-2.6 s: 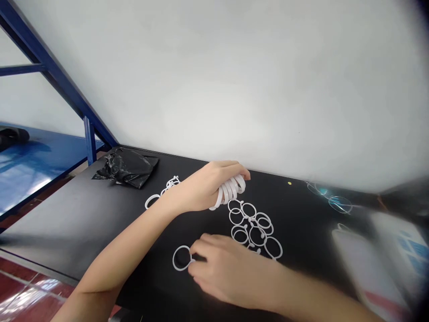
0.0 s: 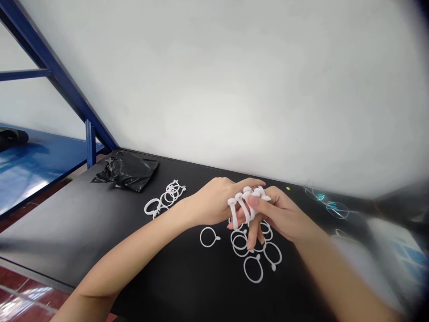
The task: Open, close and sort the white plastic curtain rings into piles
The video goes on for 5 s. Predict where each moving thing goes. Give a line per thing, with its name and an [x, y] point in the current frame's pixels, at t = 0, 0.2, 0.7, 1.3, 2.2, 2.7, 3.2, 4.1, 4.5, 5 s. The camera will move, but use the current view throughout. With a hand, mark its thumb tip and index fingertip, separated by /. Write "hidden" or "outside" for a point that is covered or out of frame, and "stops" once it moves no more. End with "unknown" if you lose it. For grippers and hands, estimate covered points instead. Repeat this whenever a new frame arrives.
first bunch of white curtain rings: [247, 203] [244, 201] [245, 203] [244, 198] [243, 201] [237, 217] [243, 213] [253, 192] [261, 201] [267, 200]
left hand: [250, 209]/[262, 188] [242, 204]/[253, 191] [240, 201]/[265, 185] [238, 195]/[244, 191] [242, 188]/[247, 189] [242, 206]/[248, 204] [245, 203]/[250, 203] [232, 191]/[228, 200] [238, 201]/[231, 207] [253, 198]/[235, 210]
right hand: [245, 199]/[232, 223] [242, 198]/[227, 218] [239, 201]/[230, 221] [252, 205]/[251, 209] [254, 200]/[263, 228] [250, 219]/[259, 245] [259, 227]/[264, 254] [246, 203]/[245, 218] [255, 212]/[254, 234] [259, 209]/[258, 232]

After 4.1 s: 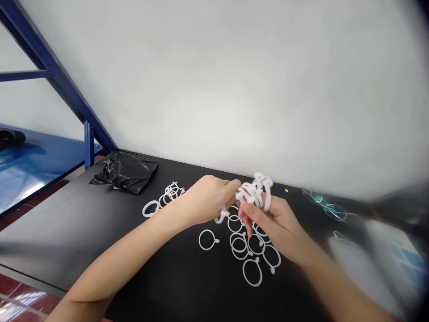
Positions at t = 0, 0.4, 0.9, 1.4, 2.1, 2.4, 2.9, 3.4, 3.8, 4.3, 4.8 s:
first bunch of white curtain rings: [252, 194] [260, 204] [266, 202] [254, 199] [252, 188] [234, 197] [201, 204] [168, 195] [163, 203] stops
white curtain ring: [207, 239] [207, 239] [207, 239] [207, 239] [207, 239] [207, 239] [207, 239] [207, 239] [207, 239] [207, 239] [230, 220]
left hand: [230, 193]/[227, 202] [237, 203]/[230, 210] [252, 201]/[234, 212] [242, 198]/[252, 181] [233, 204]/[250, 191] [228, 213]/[240, 196] [205, 201]/[205, 208] [167, 200]/[170, 193] [162, 199]/[164, 192] [206, 231]/[215, 228] [231, 218]/[235, 216]
right hand: [245, 205]/[244, 220] [254, 215]/[253, 237] [257, 212]/[256, 235] [229, 213]/[233, 215] [238, 197]/[242, 220] [229, 202]/[239, 228] [214, 204]/[212, 202] [242, 184]/[246, 182] [267, 173]/[271, 170] [256, 251]/[258, 240] [257, 233]/[255, 228]

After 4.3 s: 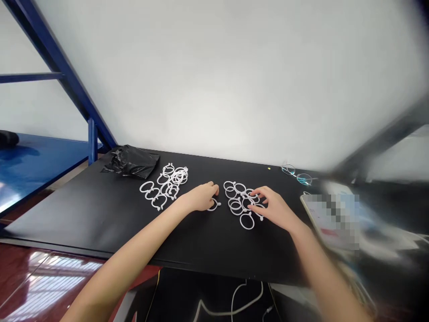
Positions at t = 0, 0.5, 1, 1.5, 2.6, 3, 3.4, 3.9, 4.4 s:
white curtain ring: [212, 204] [228, 188] [224, 190] hidden hidden hidden hidden hidden hidden
left hand: [210, 199]/[217, 196] [228, 188]/[231, 186] [225, 190]/[228, 185] [236, 187]/[230, 187] [240, 200]/[238, 194] [238, 199]/[234, 194] [239, 198]/[231, 195] [241, 191]/[235, 188] [239, 196]/[238, 191]
right hand: [249, 204]/[250, 198] [249, 195]/[248, 192] [243, 190]/[243, 186] [243, 190]/[242, 189] [240, 198]/[239, 195] [241, 196]/[242, 192] [240, 197]/[240, 195] [243, 197]/[243, 193] [246, 193]/[246, 190]

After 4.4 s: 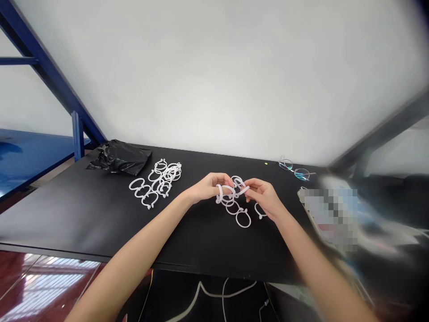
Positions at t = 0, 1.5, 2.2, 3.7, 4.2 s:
left hand: [234, 192]/[233, 187] [233, 184]/[228, 184] [231, 186]/[227, 178] [235, 191]/[241, 183] [229, 174]/[228, 174]
right hand: [241, 190]/[242, 187] [243, 183]/[242, 181] [238, 187]/[239, 188] [236, 191]/[244, 210] [228, 211]/[226, 203]

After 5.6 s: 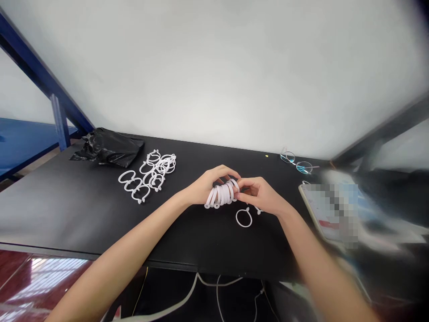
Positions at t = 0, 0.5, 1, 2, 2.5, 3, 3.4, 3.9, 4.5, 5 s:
second bunch of white curtain rings: [222, 194] [216, 188] [215, 181] [222, 188] [219, 190] [233, 188] [232, 194] [231, 193] [228, 189] [227, 194]
white curtain ring: hidden [219, 227] [229, 205] hidden hidden hidden hidden hidden [231, 203] [231, 203]
left hand: [235, 194]/[240, 178] [232, 188]/[231, 181] [227, 180]/[221, 174] [240, 185]/[254, 179] [236, 185]/[248, 180] [231, 192]/[238, 188] [234, 199]/[231, 193] [228, 199]/[229, 193] [229, 190]/[226, 186] [222, 189]/[226, 189]
right hand: [234, 196]/[233, 197] [233, 185]/[231, 185] [228, 199]/[228, 199] [221, 204]/[228, 195] [216, 209]/[219, 191] [225, 206]/[228, 195] [224, 199]/[224, 204] [219, 207]/[220, 202] [236, 182]/[234, 193] [235, 187]/[237, 198]

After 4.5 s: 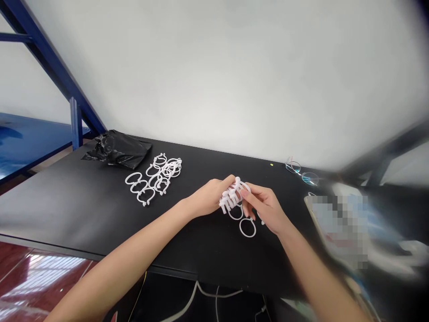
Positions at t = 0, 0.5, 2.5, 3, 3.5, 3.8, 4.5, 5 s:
second bunch of white curtain rings: [233, 197] [231, 202] hidden [226, 189] [230, 201] [230, 200] [224, 192] [212, 205]
small bunch of white curtain rings: hidden hidden hidden hidden hidden hidden [235, 187] [191, 171]
right hand: [241, 191]/[238, 202] [240, 195]/[241, 207] [210, 174]/[219, 188] [230, 211]/[235, 186] [234, 200]/[230, 215] [235, 202]/[231, 216] [244, 178]/[246, 195] [189, 174]/[194, 180]

